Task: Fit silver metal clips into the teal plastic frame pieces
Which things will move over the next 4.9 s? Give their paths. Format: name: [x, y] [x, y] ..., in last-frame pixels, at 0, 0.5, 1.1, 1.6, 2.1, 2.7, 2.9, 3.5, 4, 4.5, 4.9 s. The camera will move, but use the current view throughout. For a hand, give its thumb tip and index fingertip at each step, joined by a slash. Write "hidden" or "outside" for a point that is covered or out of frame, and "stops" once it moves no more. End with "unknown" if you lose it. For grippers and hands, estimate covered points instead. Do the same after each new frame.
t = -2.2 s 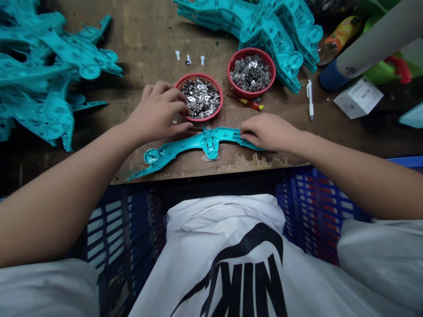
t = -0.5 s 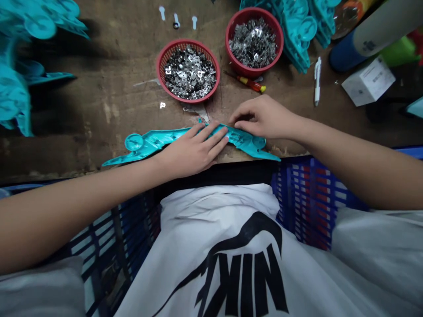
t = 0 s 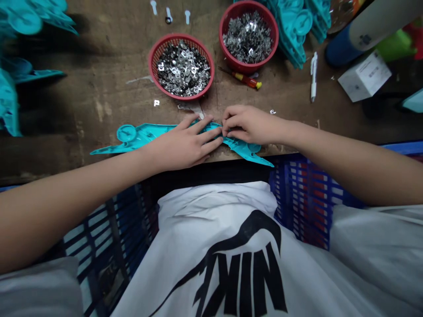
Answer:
teal plastic frame piece: [196, 137] [195, 131] [197, 127] [193, 129] [194, 127] [194, 127] [196, 126] [195, 126] [195, 126] [196, 126] [181, 127]
red and yellow screwdriver: [243, 79] [241, 80] [230, 122] [228, 123] [243, 100] [226, 108] [230, 108] [231, 111] [236, 100] stops
left hand: [205, 153]/[224, 144] [204, 147]/[222, 133] [202, 140]/[208, 115] [202, 139]/[217, 116] [202, 140]/[217, 118] [201, 141]/[216, 120] [201, 141]/[216, 120] [202, 140]/[217, 120] [202, 140]/[214, 114] [203, 139]/[213, 120] [193, 127]/[211, 118]
right hand: [226, 133]/[221, 137] [241, 99]/[236, 93] [234, 126]/[231, 123] [236, 125]/[234, 127] [239, 111]/[241, 107] [219, 121]/[218, 112] [222, 114]/[218, 102] [227, 128]/[220, 125] [231, 125]/[221, 121] [228, 133]/[223, 126] [233, 136]/[216, 111]

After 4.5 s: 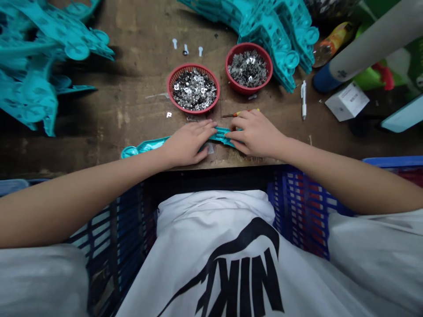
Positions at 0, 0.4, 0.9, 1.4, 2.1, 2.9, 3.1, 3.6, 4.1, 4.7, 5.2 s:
teal plastic frame piece: [200, 137] [187, 136] [210, 23] [176, 15] [166, 16] stops
teal plastic frame piece: hidden hidden hidden hidden outside [205, 158] [196, 154] [197, 138] stops
red and yellow screwdriver: [237, 114] [237, 114] [237, 114] [237, 114] [237, 114] [237, 115] [250, 114] [267, 111] stops
small silver metal clip: hidden hidden hidden hidden hidden hidden hidden hidden hidden [240, 123] [231, 127]
left hand: [207, 147]/[217, 131] [200, 136]/[216, 129] [188, 120]/[206, 123] [193, 128]/[196, 134] [200, 130]/[205, 134] [203, 168]/[189, 171] [193, 156]/[187, 159] [187, 136]/[182, 133] [186, 113]/[191, 103] [184, 102]/[193, 105] [176, 92]/[182, 84]
right hand: [229, 143]/[225, 137] [234, 145]/[220, 123] [229, 80]/[240, 55] [186, 48]/[193, 18] [38, 13]/outside [247, 125]/[238, 117] [260, 117]/[252, 114] [256, 76]/[253, 78] [258, 65]/[254, 70] [235, 128]/[236, 119] [226, 134]/[234, 128]

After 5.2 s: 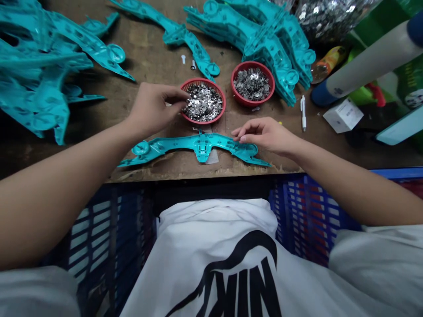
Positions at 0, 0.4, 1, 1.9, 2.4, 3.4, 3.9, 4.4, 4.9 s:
small silver metal clip: hidden hidden hidden hidden hidden [190, 104] [204, 115] [209, 118] [199, 104]
left hand: [184, 104]/[189, 97] [184, 103]/[189, 101] [196, 120]/[203, 116] [196, 120]/[200, 117] [200, 123]/[201, 123] [192, 105]/[191, 103] [205, 118]/[202, 115] [218, 121]/[206, 110] [211, 107]/[197, 104]
right hand: [232, 145]/[239, 139] [239, 140]/[226, 141] [238, 138]/[229, 134] [235, 146]/[234, 145] [241, 143]/[235, 141] [230, 140]/[229, 140] [229, 144]/[233, 146] [233, 144]/[230, 145] [228, 142]/[223, 135]

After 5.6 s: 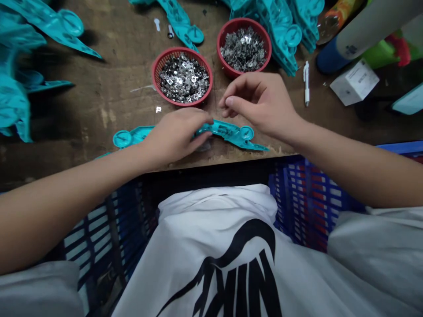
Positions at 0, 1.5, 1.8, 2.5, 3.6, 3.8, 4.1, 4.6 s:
red and yellow screwdriver: hidden hidden [251, 105] [227, 129] [228, 110] [229, 112] hidden hidden
left hand: [213, 135]/[217, 127] [205, 149]/[218, 142] unknown
right hand: [218, 103]/[214, 104] [237, 113]/[231, 113] [253, 112]/[248, 108] [226, 133]/[226, 133] [224, 115]/[220, 105] [222, 117]/[218, 109] [228, 137]/[217, 132] [230, 138]/[222, 131]

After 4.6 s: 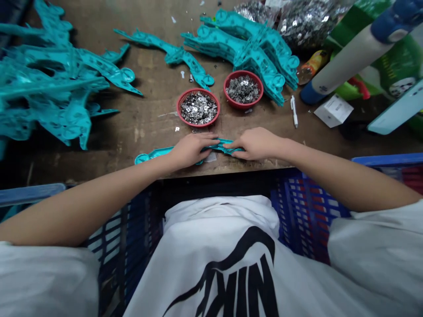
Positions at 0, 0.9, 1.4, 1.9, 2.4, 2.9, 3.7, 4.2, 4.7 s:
teal plastic frame piece: [200, 148] [201, 148] [201, 149] [201, 149] [187, 20] [176, 46] [172, 47] stops
teal plastic frame piece: hidden hidden hidden hidden hidden hidden outside [61, 55] [208, 150]
left hand: [209, 150]/[221, 143] [210, 149]/[216, 141] [210, 149]/[219, 146] [210, 150]/[217, 147] [223, 167]/[216, 171] [224, 178]/[221, 180] unknown
right hand: [232, 151]/[225, 146] [231, 158]/[224, 146] [230, 159]/[222, 143] [229, 159]/[220, 144] [218, 84]/[219, 57] [194, 70]/[197, 52] [68, 89]/[58, 81] [150, 58]/[164, 61] [244, 150]/[247, 149]

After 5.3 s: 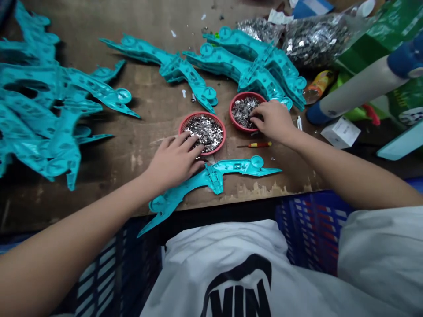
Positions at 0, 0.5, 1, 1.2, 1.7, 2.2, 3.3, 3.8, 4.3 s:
small silver metal clip: hidden hidden hidden [257, 106] [241, 165] hidden hidden hidden hidden
left hand: [201, 159]/[202, 149] [199, 156]/[203, 145] [195, 157]/[199, 150] [196, 157]/[199, 150] [196, 155]/[202, 152] [200, 151]/[200, 132] [190, 130]/[189, 129] [193, 136]/[191, 132] [188, 127]/[187, 125]
right hand: [249, 118]/[249, 117] [255, 111]/[249, 106] [252, 110]/[247, 110] [256, 112]/[252, 111] [245, 164]/[237, 168] [240, 181]/[230, 188] [240, 193]/[238, 197] stops

